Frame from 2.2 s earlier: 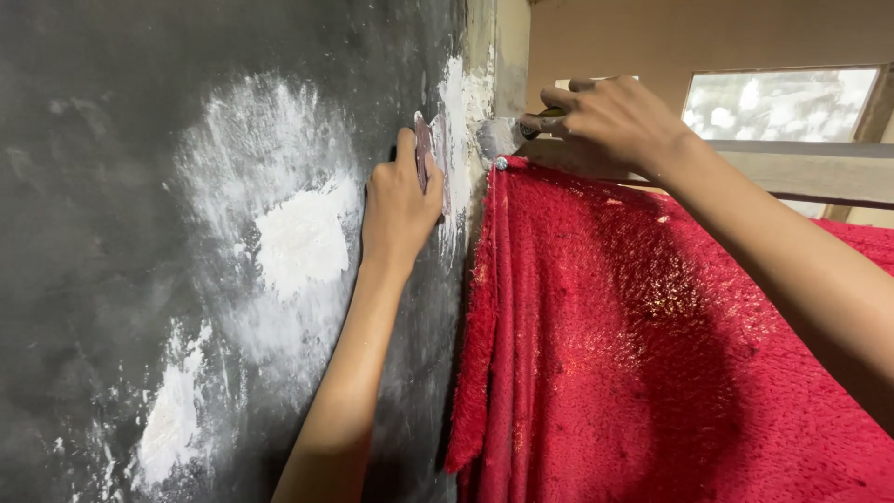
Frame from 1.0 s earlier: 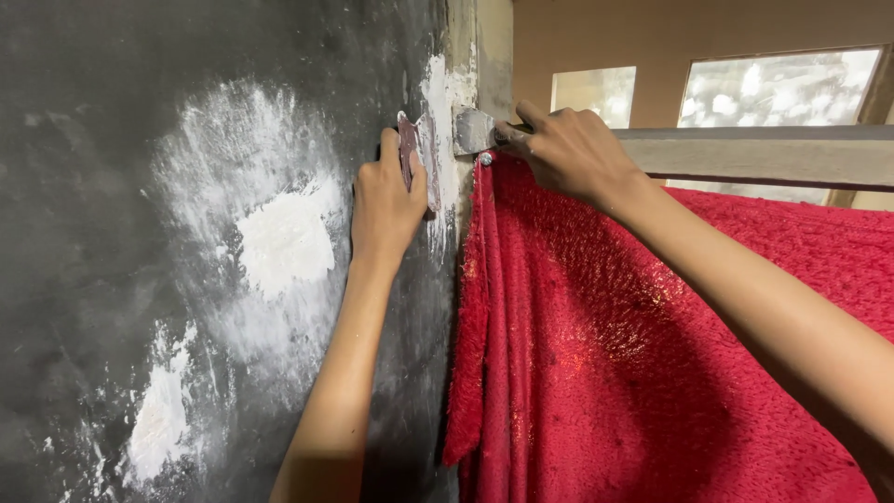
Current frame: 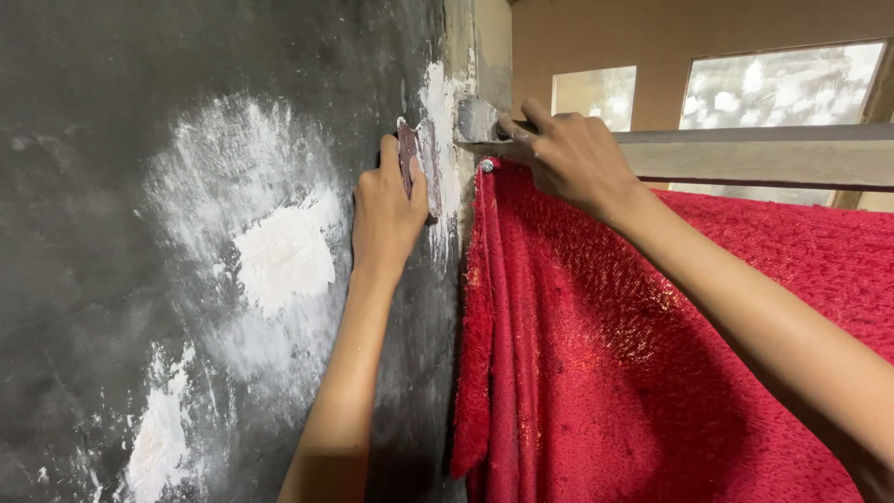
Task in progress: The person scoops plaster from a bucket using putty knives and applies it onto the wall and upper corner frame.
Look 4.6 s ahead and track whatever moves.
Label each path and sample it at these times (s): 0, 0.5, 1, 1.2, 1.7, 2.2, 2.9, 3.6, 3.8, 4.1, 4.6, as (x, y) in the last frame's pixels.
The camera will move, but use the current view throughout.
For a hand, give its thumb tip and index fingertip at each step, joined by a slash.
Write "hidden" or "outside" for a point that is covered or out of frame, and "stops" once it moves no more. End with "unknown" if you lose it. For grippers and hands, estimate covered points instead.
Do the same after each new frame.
maroon plastic scraper: (418, 162) (421, 166) (420, 179) (423, 197) (465, 462) outside outside outside stops
metal putty knife with black and yellow handle: (494, 126) (496, 145) (498, 155) (513, 143) (559, 439) outside outside outside outside outside outside
left hand: (413, 160)/(397, 138) (415, 166)/(399, 143) (414, 178)/(401, 161) (415, 197)/(405, 184) (449, 485)/(436, 485) outside outside outside stops
right hand: (543, 146)/(499, 118) (552, 146)/(500, 131) (557, 168)/(499, 140) (564, 173)/(522, 137) (582, 482)/(593, 457) outside outside outside outside outside outside

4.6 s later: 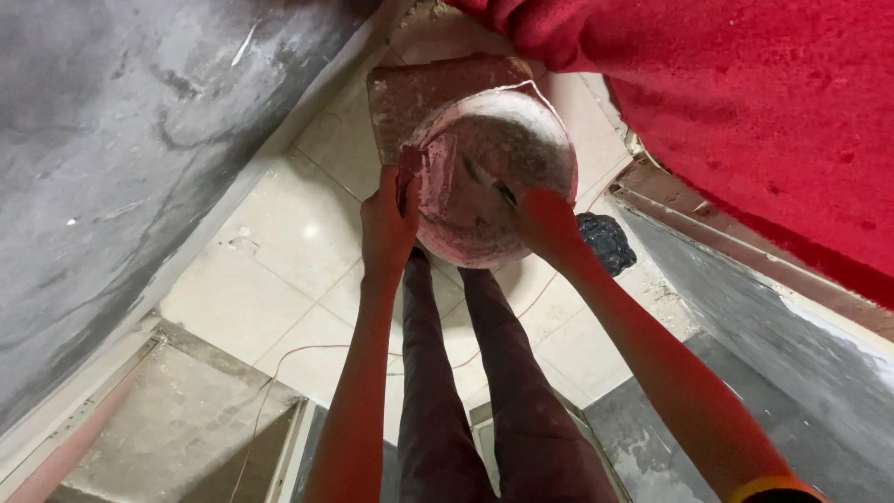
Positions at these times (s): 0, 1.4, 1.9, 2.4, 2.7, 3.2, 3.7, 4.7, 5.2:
metal putty knife with black and yellow handle: (494, 184) (489, 207) (490, 204) (481, 218) (492, 221) (485, 213) (495, 227) (480, 216) (486, 204)
left hand: (416, 180)/(406, 177) (420, 176)/(408, 177) (422, 175)/(412, 172) (419, 173)/(414, 166) (420, 173)/(413, 166) (418, 172)/(410, 160) stops
right hand: (522, 209)/(514, 187) (491, 219)/(489, 201) (499, 223)/(502, 210) (487, 234)/(488, 215) (503, 239)/(500, 216) (489, 228)/(493, 213) (503, 243)/(505, 225) (482, 233)/(489, 214) (491, 222)/(495, 206)

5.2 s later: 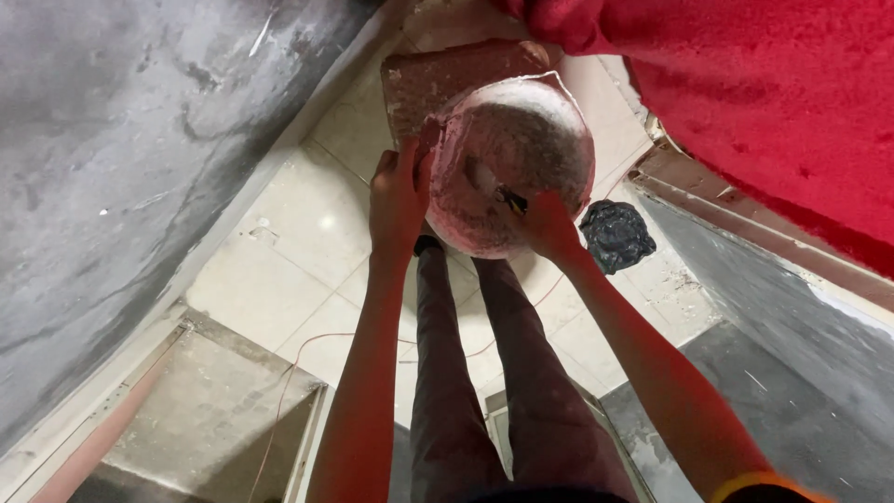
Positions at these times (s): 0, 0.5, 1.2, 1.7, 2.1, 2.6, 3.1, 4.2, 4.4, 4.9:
maroon plastic scraper: (436, 151) (436, 149) (437, 154) (438, 153) (434, 152) (427, 153) (419, 159) hidden hidden hidden
metal putty knife with black and yellow handle: (497, 191) (501, 187) (509, 200) (477, 202) (503, 197) (484, 187) (512, 196) hidden hidden hidden
left hand: (426, 157)/(418, 139) (427, 157)/(418, 138) (430, 158)/(421, 143) (427, 158)/(418, 149) (426, 158)/(420, 156) (424, 162)/(415, 164) (408, 169)/(403, 170) unknown
right hand: (503, 210)/(507, 194) (498, 204)/(504, 191) (515, 221)/(516, 215) (479, 217)/(482, 204) (507, 217)/(506, 218) (484, 200)/(487, 190) (522, 217)/(518, 211) unknown

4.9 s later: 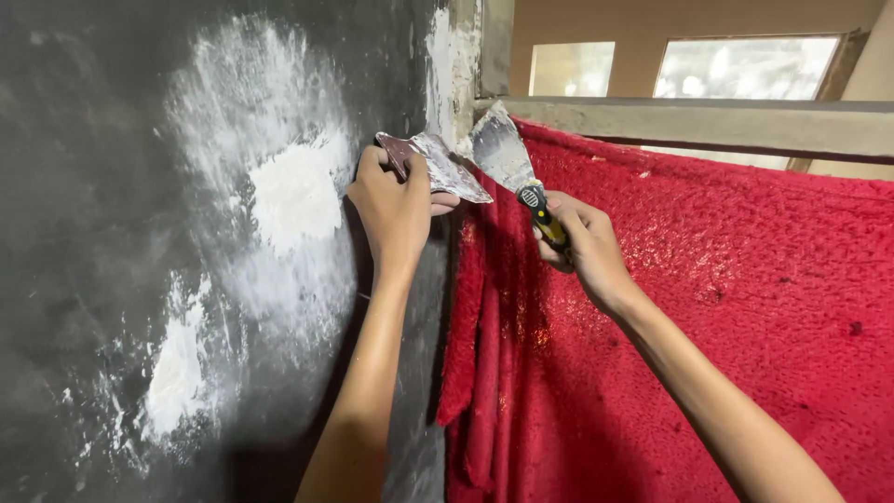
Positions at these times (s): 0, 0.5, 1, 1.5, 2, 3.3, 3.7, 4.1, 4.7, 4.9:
maroon plastic scraper: (434, 166) (439, 93) (436, 54) (448, 39) (447, 43) (435, 56) (431, 60) stops
metal putty knife with black and yellow handle: (521, 180) (520, 95) (526, 39) (524, 54) (518, 46) (491, 76) (497, 63) (492, 75) stops
left hand: (419, 151)/(414, 162) (433, 82)/(423, 90) (430, 46)/(420, 50) (443, 33)/(434, 37) (441, 39)/(431, 34) (433, 60)/(419, 30) (430, 61)/(417, 36) (426, 61)/(412, 39) stops
right hand: (556, 200)/(529, 200) (550, 109)/(534, 134) (552, 50)/(537, 33) (564, 48)/(523, 40) (573, 46)/(551, 32) (547, 71)/(513, 71) (535, 82)/(505, 56) (546, 88)/(497, 73) (545, 97)/(499, 65) (540, 100)/(497, 76)

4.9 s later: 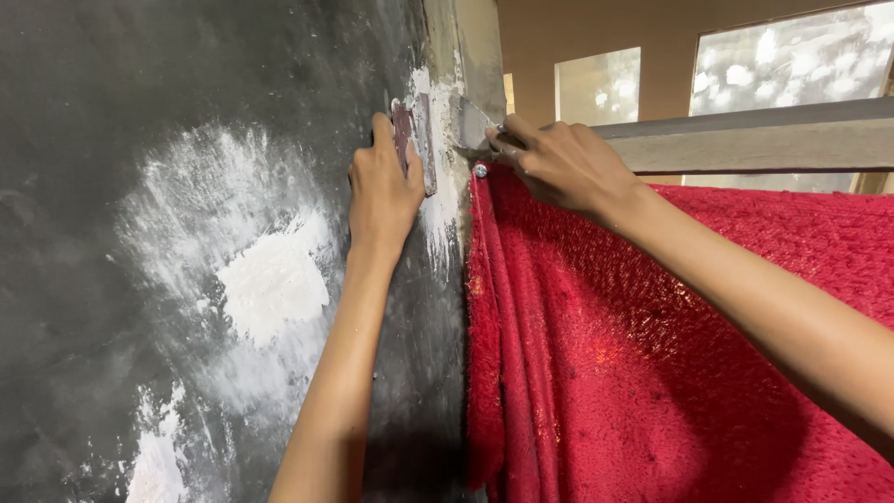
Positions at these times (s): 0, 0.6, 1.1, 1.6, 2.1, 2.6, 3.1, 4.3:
maroon plastic scraper: (413, 140) (414, 145) (408, 152) (408, 160) (406, 162) (416, 156) (427, 143) (436, 133)
metal putty knife with black and yellow handle: (486, 131) (486, 140) (479, 154) (475, 150) (475, 161) (483, 163) (484, 162) (489, 154)
left hand: (408, 145)/(388, 118) (409, 151)/(392, 128) (403, 158)/(385, 137) (403, 167)/(388, 148) (403, 167)/(388, 148) (409, 163)/(394, 144) (426, 152)/(412, 150) (439, 145)/(421, 125)
right hand: (546, 155)/(495, 136) (537, 176)/(487, 144) (531, 178)/(479, 146) (528, 184)/(480, 150) (523, 186)/(478, 159) (534, 199)/(482, 166) (540, 197)/(486, 162) (546, 195)/(493, 156)

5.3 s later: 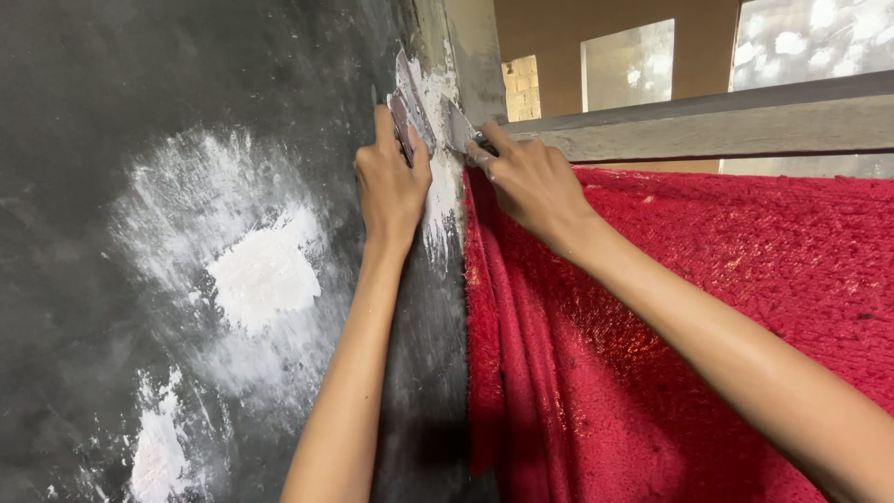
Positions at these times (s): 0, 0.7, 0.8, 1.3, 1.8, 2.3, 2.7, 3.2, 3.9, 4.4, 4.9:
maroon plastic scraper: (409, 112) (404, 117) (404, 112) (401, 114) (399, 114) (401, 119) (399, 114) (403, 115) (401, 110) (389, 116) (387, 111)
metal putty knife with black and yellow handle: (471, 136) (461, 129) (458, 133) (460, 141) (457, 140) (455, 132) (448, 148) (458, 142) (459, 150) (441, 158) (437, 194)
left hand: (413, 130)/(394, 112) (408, 130)/(386, 109) (409, 129)/(389, 113) (409, 130)/(387, 110) (404, 131)/(384, 113) (407, 133)/(388, 120) (407, 133)/(390, 118) (406, 133)/(384, 113) (403, 129)/(384, 106) (396, 129)/(375, 105) (395, 133)/(376, 111)
right hand: (533, 172)/(470, 137) (524, 163)/(460, 132) (516, 164)/(457, 135) (514, 173)/(460, 144) (509, 179)/(460, 143) (501, 170)/(454, 134) (493, 188)/(448, 144) (492, 212)/(475, 130) (480, 200)/(478, 140) (462, 212)/(456, 146) (452, 237)/(446, 175)

